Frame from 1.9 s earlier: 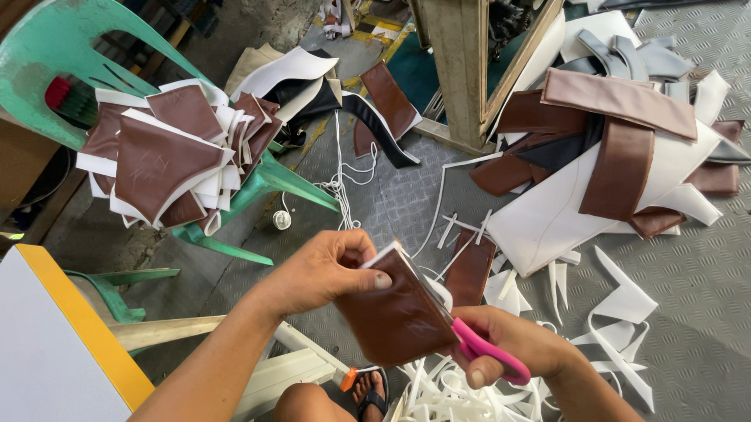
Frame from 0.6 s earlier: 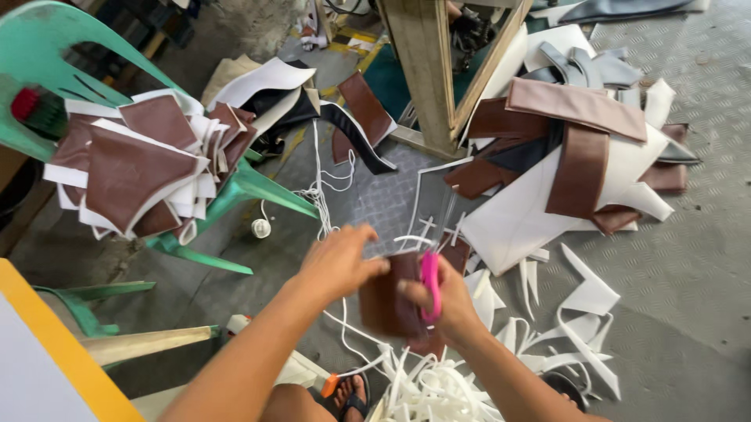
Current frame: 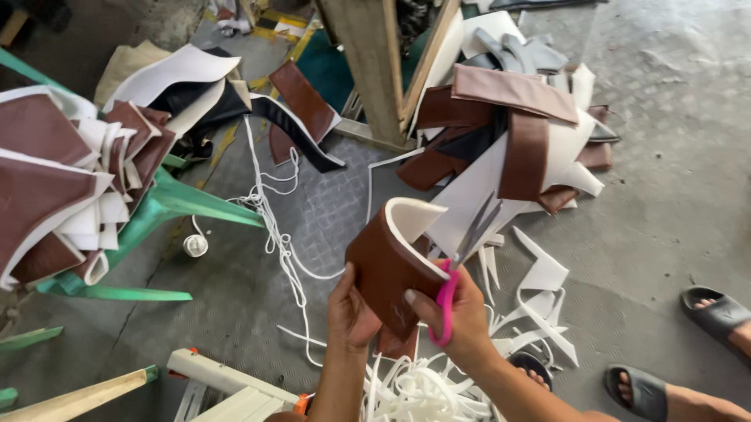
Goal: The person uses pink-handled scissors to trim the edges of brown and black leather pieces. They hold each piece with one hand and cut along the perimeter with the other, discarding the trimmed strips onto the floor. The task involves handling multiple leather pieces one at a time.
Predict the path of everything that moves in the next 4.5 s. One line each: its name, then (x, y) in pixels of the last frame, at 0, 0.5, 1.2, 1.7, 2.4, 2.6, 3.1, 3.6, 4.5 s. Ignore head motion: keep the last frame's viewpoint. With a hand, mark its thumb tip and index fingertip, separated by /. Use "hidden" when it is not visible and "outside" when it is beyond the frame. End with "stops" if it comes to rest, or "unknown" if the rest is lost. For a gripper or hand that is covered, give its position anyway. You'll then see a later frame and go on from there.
pink-handled scissors: (454, 267) (433, 298) (436, 298) (432, 298) (428, 290) (429, 289) (433, 283) (432, 277) (442, 293)
long brown leather piece: (390, 267) (340, 238) (342, 236) (339, 232) (346, 232) (357, 236) (374, 245) (381, 253) (373, 247)
left hand: (348, 264)/(371, 248) (326, 236)/(331, 220) (328, 232)/(327, 214) (326, 230)/(324, 212) (335, 234)/(336, 217) (346, 240)/(348, 222) (362, 250)/(366, 232) (372, 255)/(380, 240) (353, 250)/(362, 232)
right hand: (410, 297)/(418, 270) (448, 324)/(428, 322) (438, 326)/(431, 322) (428, 329)/(430, 321) (425, 315)/(423, 311) (427, 317)/(422, 309) (429, 310)/(410, 299) (426, 304)/(408, 291) (430, 323)/(422, 310)

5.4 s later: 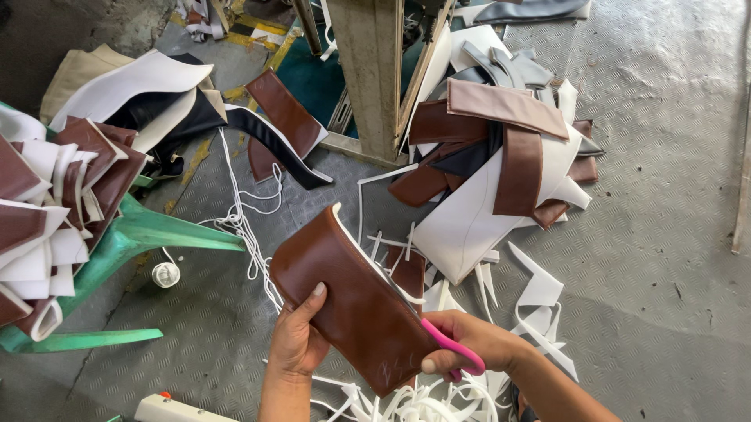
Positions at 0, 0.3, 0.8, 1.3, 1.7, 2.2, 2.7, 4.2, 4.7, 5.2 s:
pink-handled scissors: (429, 327) (428, 327) (422, 322) (422, 318) (422, 312) (432, 333) (422, 321) (419, 323) (418, 321) (419, 316)
long brown leather piece: (349, 299) (344, 294) (338, 282) (342, 285) (365, 298) (355, 312) (344, 287) (342, 286) (347, 289) (364, 292)
left hand: (320, 287)/(321, 266) (318, 287)/(319, 264) (320, 286)/(319, 261) (325, 286)/(325, 262) (342, 293)/(344, 272) (305, 280)/(308, 260) (322, 290)/(319, 266) (323, 290)/(326, 269) (326, 289)/(330, 269) (347, 299)/(349, 278)
right hand: (426, 366)/(402, 345) (425, 365)/(407, 350) (424, 360)/(393, 339) (422, 358)/(401, 343) (422, 353)/(386, 327) (432, 378)/(400, 352) (422, 365)/(393, 343) (426, 364)/(381, 334) (419, 361)/(384, 338) (419, 353)/(388, 329)

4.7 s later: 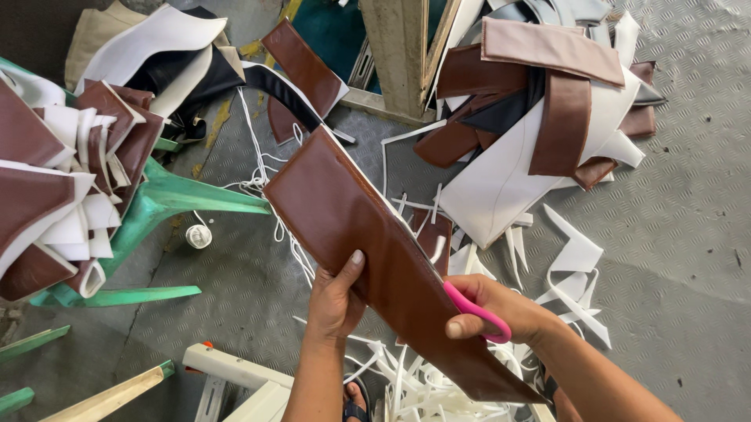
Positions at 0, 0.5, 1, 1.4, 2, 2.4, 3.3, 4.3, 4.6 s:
pink-handled scissors: (452, 291) (453, 285) (457, 281) (463, 273) (480, 251) (480, 243) (507, 227) (648, 261) (711, 258)
long brown leather piece: (378, 256) (398, 259) (401, 252) (409, 251) (431, 270) (431, 268) (381, 234) (545, 132) (506, 146)
left hand: (357, 255)/(361, 234) (378, 265)/(380, 244) (392, 275)/(398, 256) (404, 281)/(409, 261) (418, 302)/(426, 284) (416, 299)/(425, 287) (380, 260)/(390, 244) (496, 163)/(475, 157) (427, 323)/(409, 309)
right hand: (452, 333)/(416, 305) (452, 324)/(420, 297) (451, 308)/(431, 295) (454, 298)/(436, 285) (470, 280)/(448, 260) (469, 272)/(457, 262) (479, 248)/(480, 235) (605, 277)/(601, 256) (641, 276)/(662, 253)

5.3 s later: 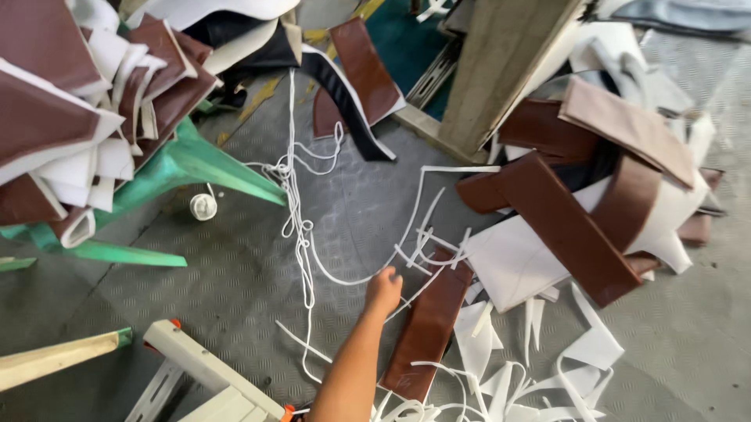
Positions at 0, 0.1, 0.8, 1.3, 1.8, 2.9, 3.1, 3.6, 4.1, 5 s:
pink-handled scissors: hidden hidden hidden hidden (697, 217) outside (459, 415) (460, 408) (458, 401) (460, 392)
curved black leather piece: (346, 100) (346, 100) (346, 127) (359, 117) (471, 361) outside outside outside outside outside
left hand: (400, 274)/(393, 267) (400, 261)/(392, 247) (390, 203)/(390, 202) (385, 196)/(390, 178) (412, 271)/(418, 257) (391, 329)/(398, 321) (393, 325)/(400, 320) (384, 322)/(398, 316) (401, 333)/(411, 337) (417, 356)/(421, 352)
right hand: (585, 149)/(607, 109) (554, 140)/(570, 104) (538, 132)/(550, 99) (544, 120)/(558, 85) (642, 252)/(687, 207) outside outside outside outside/(445, 421) outside/(444, 414)

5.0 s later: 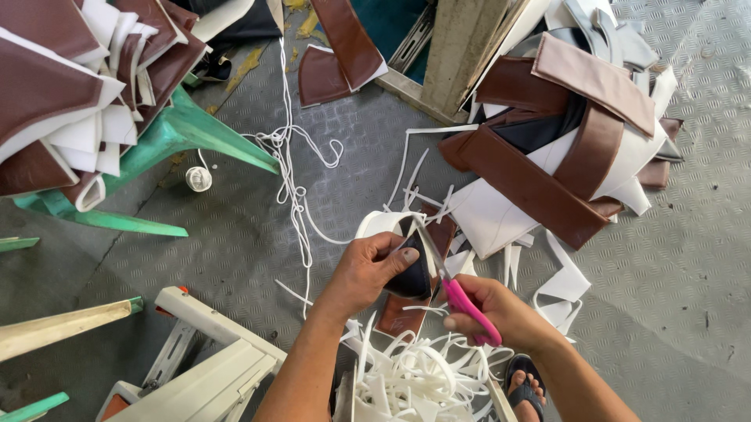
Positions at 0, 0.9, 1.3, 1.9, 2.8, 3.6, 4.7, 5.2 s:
pink-handled scissors: (452, 287) (546, 241) (497, 259) (443, 304) (441, 297) (444, 290) (454, 294) (457, 290)
curved black leather piece: (406, 264) (464, 228) (430, 248) (356, 200) (368, 209) (386, 211) (393, 229) (408, 240)
left hand: (414, 254)/(417, 255) (459, 265)/(485, 280) (433, 254)/(442, 241) (366, 216)/(366, 192) (382, 224)/(382, 202) (402, 236)/(400, 219) (397, 235)/(390, 213) (412, 250)/(407, 225)
right hand: (441, 325)/(439, 309) (502, 255)/(515, 233) (454, 288)/(467, 258) (464, 344)/(427, 329) (436, 334)/(431, 319) (436, 326)/(430, 310) (441, 330)/(429, 309) (446, 326)/(433, 308)

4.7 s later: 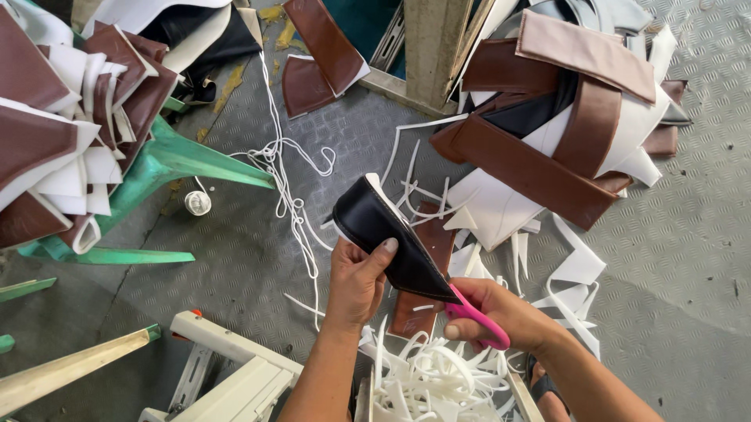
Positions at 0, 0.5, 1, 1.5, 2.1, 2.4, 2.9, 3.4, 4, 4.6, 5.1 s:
curved black leather piece: (387, 237) (404, 246) (391, 246) (394, 247) (396, 248) (391, 245) (401, 249) (401, 250) (417, 270) (394, 260) (410, 270)
left hand: (392, 243)/(383, 221) (409, 256)/(401, 231) (391, 244)/(385, 222) (394, 246)/(386, 226) (398, 247)/(389, 222) (392, 245)/(383, 223) (407, 253)/(399, 228) (407, 253)/(401, 229) (381, 248)/(401, 233) (389, 244)/(379, 226) (408, 254)/(400, 233)
right hand: (445, 334)/(434, 312) (449, 330)/(438, 311) (463, 347)/(437, 321) (459, 337)/(434, 315) (460, 337)/(432, 313) (464, 342)/(435, 319) (455, 333)/(433, 311) (451, 327)/(438, 316) (449, 336)/(442, 316) (442, 338)/(424, 315) (448, 330)/(425, 304)

